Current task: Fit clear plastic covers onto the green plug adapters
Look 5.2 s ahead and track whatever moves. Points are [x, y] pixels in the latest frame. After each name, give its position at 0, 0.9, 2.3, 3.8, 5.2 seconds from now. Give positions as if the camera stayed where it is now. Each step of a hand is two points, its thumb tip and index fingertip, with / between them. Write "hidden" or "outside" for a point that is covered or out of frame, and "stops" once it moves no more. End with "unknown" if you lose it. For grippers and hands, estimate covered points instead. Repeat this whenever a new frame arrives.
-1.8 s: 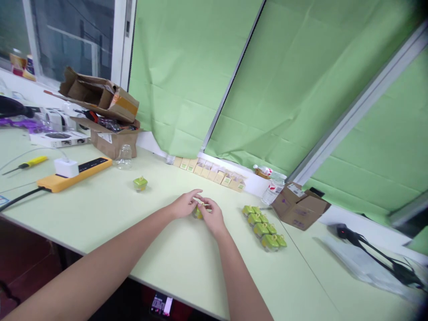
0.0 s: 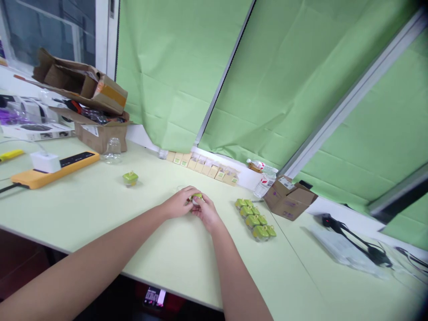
green plug adapter: [197, 197] [194, 202] [193, 195] [193, 197] [205, 193]
left hand: [191, 202]/[204, 195] [192, 203]/[206, 195] [194, 202]/[199, 192] [189, 204]/[199, 192] outside
right hand: [194, 196]/[194, 195] [198, 196]/[195, 197] [199, 196]/[196, 196] [195, 200]/[195, 201] [208, 193]/[208, 197]

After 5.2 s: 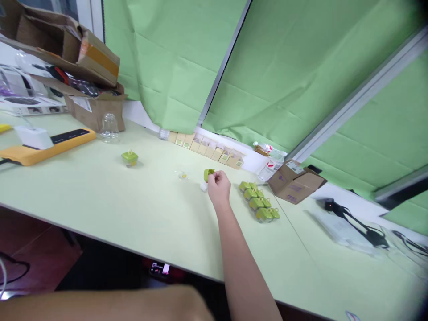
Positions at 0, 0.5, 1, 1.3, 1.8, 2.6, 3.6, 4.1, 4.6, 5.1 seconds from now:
green plug adapter: [209, 176] [205, 176] [204, 179] [202, 181] [196, 173] [197, 177] [197, 177] [194, 173] [196, 174] [199, 178]

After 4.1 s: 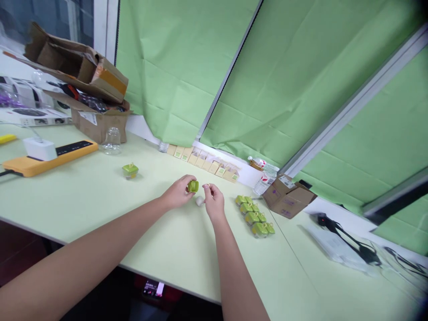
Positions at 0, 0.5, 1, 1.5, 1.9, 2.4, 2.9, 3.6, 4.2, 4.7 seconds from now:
green plug adapter: [193, 186] [194, 187] [197, 192] [198, 190] [195, 189] [195, 190] [198, 191] [200, 192] [192, 185] [193, 186]
left hand: [193, 193]/[197, 183] [193, 192]/[199, 184] [193, 195]/[205, 189] [193, 195]/[205, 188] [192, 193]/[202, 186] [192, 194]/[203, 188] [194, 195]/[205, 187] [197, 197]/[207, 189] [191, 190]/[196, 181] [189, 191]/[198, 183]
right hand: [207, 185]/[203, 189] [201, 188]/[199, 188] [201, 190]/[197, 193] [201, 190]/[196, 191] [201, 189]/[193, 188] [201, 190]/[195, 189] [201, 188]/[200, 189] [200, 188]/[200, 192] [200, 195]/[202, 191] [205, 191]/[204, 187]

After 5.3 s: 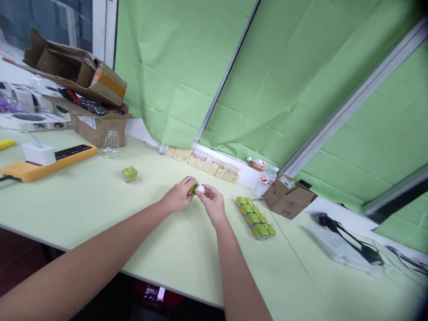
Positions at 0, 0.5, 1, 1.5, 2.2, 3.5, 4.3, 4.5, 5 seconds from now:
green plug adapter: [194, 189] [192, 191] [197, 188] [198, 183] [199, 182] [199, 183] [198, 185] [195, 184] [200, 189]
left hand: [190, 193]/[199, 187] [189, 194]/[200, 188] [195, 195]/[202, 183] [199, 184]/[199, 178] [197, 182]/[199, 174] [198, 181]/[201, 177] [196, 182]/[200, 178] [194, 179]/[200, 178] [199, 186]/[199, 182]
right hand: [198, 192]/[201, 186] [195, 193]/[197, 184] [199, 191]/[202, 183] [202, 187]/[205, 184] [203, 186]/[206, 181] [201, 188]/[204, 181] [206, 188]/[212, 178] [210, 187]/[215, 182] [208, 186]/[204, 185]

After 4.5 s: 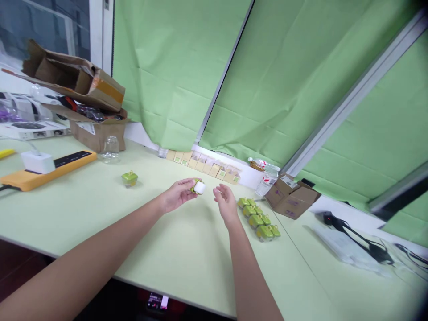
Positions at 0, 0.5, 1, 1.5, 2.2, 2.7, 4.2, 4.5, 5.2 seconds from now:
green plug adapter: [197, 186] [202, 192] [202, 199] [208, 197] [199, 200] [197, 200] [236, 205] stops
green plug adapter: [129, 177] [129, 177] [129, 177] [129, 177] [129, 177] [129, 177] [129, 177] [129, 177] [166, 190]
clear plastic cover: hidden hidden hidden [184, 190] [198, 208] [197, 207] hidden hidden [238, 210]
clear plastic cover: [129, 183] [129, 183] [129, 183] [129, 183] [129, 183] [129, 183] [129, 183] [129, 183] [165, 194]
left hand: [196, 182]/[201, 180] [201, 189]/[201, 184] [205, 208]/[205, 192] [191, 197]/[189, 178] [197, 215]/[203, 197] [197, 214]/[201, 198] [197, 211]/[199, 196] [197, 208]/[200, 196] [169, 192]/[172, 176]
right hand: [212, 189]/[218, 184] [210, 188]/[206, 187] [205, 191]/[203, 194] [212, 188]/[210, 192] [202, 194]/[199, 195] [202, 193]/[199, 193] [242, 200]/[244, 202] [239, 194]/[243, 192] [199, 197]/[197, 197]

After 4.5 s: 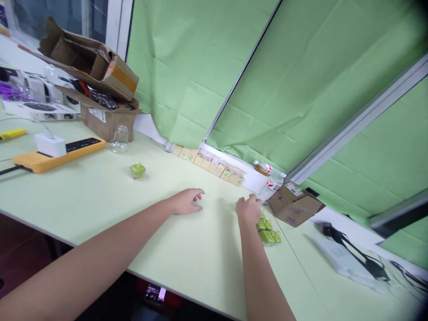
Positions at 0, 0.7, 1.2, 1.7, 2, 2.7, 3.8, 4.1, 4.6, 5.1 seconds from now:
green plug adapter: [137, 169] [173, 186] [200, 197] [214, 196] [209, 197] [207, 192] [201, 193] [200, 191] [196, 189] [198, 193]
clear plastic cover: [137, 175] [172, 189] [196, 200] [186, 188] hidden hidden hidden hidden hidden hidden
left hand: [201, 207]/[204, 195] [174, 188]/[178, 172] [200, 207]/[203, 194] [187, 193]/[188, 179] [201, 200]/[212, 191] [201, 198]/[205, 190] [200, 201]/[207, 190] [204, 193]/[205, 190] [196, 191]/[201, 190] [196, 195]/[203, 185]
right hand: [243, 196]/[247, 195] [204, 196]/[202, 196] [203, 192]/[201, 191] [218, 188]/[216, 192] [211, 186]/[209, 191] [201, 192]/[200, 191] [209, 200]/[201, 191] [209, 199]/[202, 191] [203, 198]/[202, 193] [206, 191]/[202, 192]

